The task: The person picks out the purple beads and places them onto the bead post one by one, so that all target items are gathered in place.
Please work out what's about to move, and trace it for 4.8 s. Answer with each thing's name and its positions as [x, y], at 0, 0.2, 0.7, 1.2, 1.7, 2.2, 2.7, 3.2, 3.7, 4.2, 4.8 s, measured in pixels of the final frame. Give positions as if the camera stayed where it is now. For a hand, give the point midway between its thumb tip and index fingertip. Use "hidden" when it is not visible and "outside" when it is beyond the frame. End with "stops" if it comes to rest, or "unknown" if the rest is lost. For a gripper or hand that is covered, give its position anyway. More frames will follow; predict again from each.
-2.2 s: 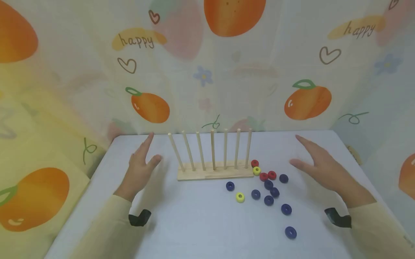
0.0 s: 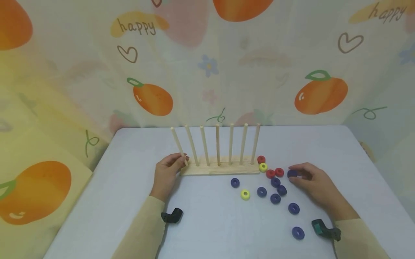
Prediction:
purple bead: [292, 173] [292, 172] [292, 167] [282, 163] [265, 150] [242, 149] [216, 141] [198, 130] [187, 125] stops
right hand: [284, 173] [284, 171] [284, 166] [275, 164] [258, 153] [235, 151] [209, 143] [192, 132] [181, 126] stops

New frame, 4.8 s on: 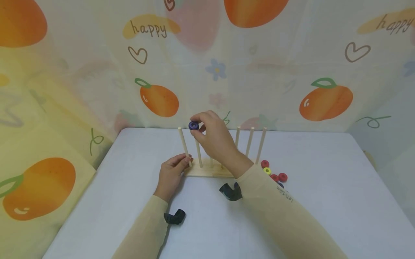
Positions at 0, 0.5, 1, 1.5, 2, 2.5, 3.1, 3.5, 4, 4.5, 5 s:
purple bead: [194, 125] [201, 165] stops
right hand: [188, 126] [187, 129] [185, 128] [199, 121] [219, 117] [243, 124] [270, 143] [285, 155] [289, 168] [282, 183] [280, 188]

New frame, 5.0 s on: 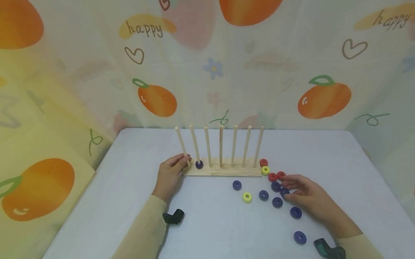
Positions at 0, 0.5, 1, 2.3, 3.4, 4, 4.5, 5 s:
purple bead: [284, 193] [285, 191] [288, 189] [284, 184] [264, 178] [245, 169] [228, 154] [214, 141]
right hand: [278, 186] [277, 190] [279, 188] [277, 185] [257, 182] [237, 172] [220, 157] [205, 143]

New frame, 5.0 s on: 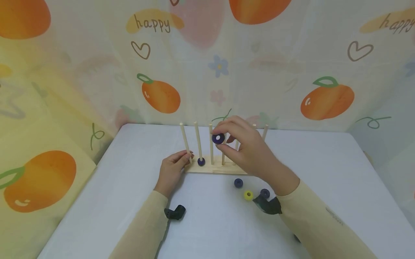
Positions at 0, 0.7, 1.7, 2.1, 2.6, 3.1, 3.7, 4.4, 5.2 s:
purple bead: [219, 138] [199, 127] [196, 122] [196, 121] [197, 126] [201, 158] stops
right hand: [211, 139] [193, 128] [188, 122] [189, 120] [189, 124] [188, 125] [192, 129] [212, 128] [262, 127]

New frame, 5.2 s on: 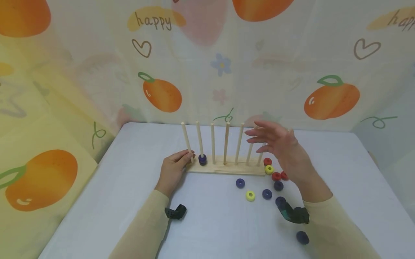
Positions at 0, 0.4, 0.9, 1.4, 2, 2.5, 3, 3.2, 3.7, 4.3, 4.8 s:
purple bead: hidden [299, 212] [299, 212] [299, 212] [299, 212] [300, 210] [300, 209] [301, 207] [303, 204] [300, 201] [293, 200]
right hand: [265, 127] [280, 137] [289, 153] [292, 175] [294, 199] [292, 205] [293, 206] [293, 205] [294, 203] [292, 200] [285, 199]

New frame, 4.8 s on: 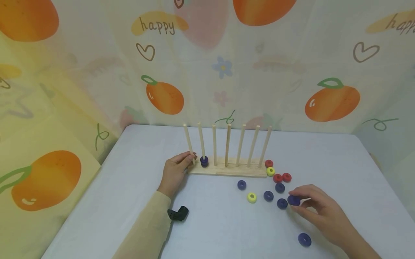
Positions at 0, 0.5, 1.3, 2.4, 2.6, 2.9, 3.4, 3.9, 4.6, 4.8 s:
purple bead: [294, 200] [284, 196] [267, 182] [246, 168] [242, 165] [233, 158] [221, 144] [207, 131] [197, 123] [197, 123]
right hand: [286, 200] [276, 197] [259, 185] [239, 171] [236, 167] [227, 160] [214, 145] [202, 132] [192, 124] [192, 123]

